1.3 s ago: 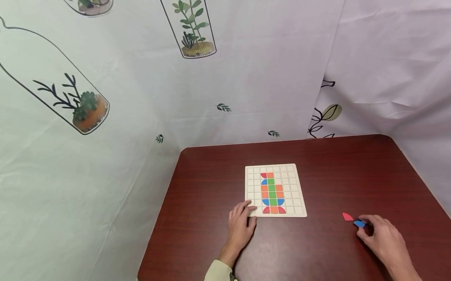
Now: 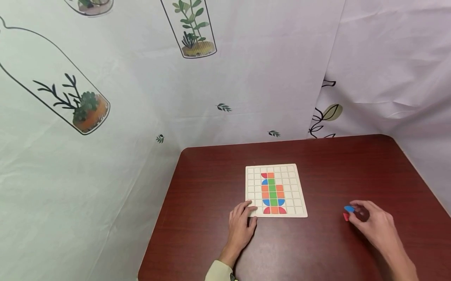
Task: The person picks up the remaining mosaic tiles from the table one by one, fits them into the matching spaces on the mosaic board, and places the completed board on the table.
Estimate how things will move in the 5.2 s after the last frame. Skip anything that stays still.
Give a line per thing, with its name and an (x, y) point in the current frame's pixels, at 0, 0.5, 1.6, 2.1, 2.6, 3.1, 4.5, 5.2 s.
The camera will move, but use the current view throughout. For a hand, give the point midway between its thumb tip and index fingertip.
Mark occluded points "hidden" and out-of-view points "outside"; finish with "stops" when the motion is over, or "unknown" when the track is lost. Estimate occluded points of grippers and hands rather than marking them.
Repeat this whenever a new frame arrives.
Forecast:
blue quarter-circle tile: (350, 209) (325, 188) (287, 177) (281, 179) (279, 180) stops
right hand: (351, 212) (326, 190) (286, 179) (279, 180) (278, 182) (278, 182) (299, 182) (339, 208)

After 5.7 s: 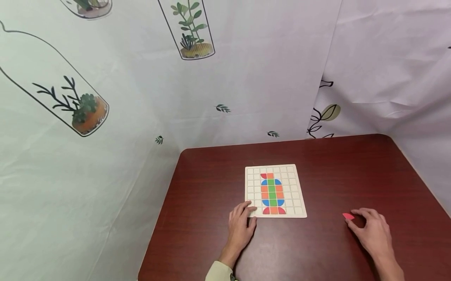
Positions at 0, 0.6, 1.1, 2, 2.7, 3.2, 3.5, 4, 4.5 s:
red quarter-circle tile: (348, 216) (349, 216) (349, 216) (347, 216) (347, 217) (341, 214) stops
right hand: (352, 221) (353, 222) (354, 222) (353, 221) (352, 223) (350, 222) (345, 216) (341, 220) (339, 222)

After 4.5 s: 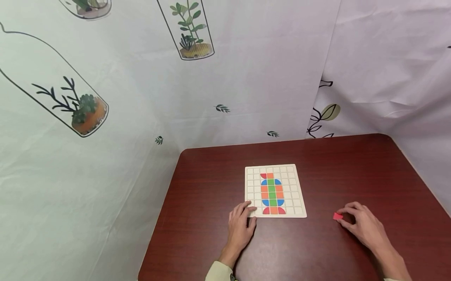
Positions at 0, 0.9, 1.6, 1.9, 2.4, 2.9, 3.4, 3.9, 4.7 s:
red quarter-circle tile: (338, 216) (319, 217) (320, 216) (320, 216) (319, 213) (310, 198) (296, 188) (284, 179) (278, 175)
right hand: (339, 222) (320, 221) (321, 221) (322, 221) (322, 217) (313, 202) (295, 190) (284, 180) (279, 175)

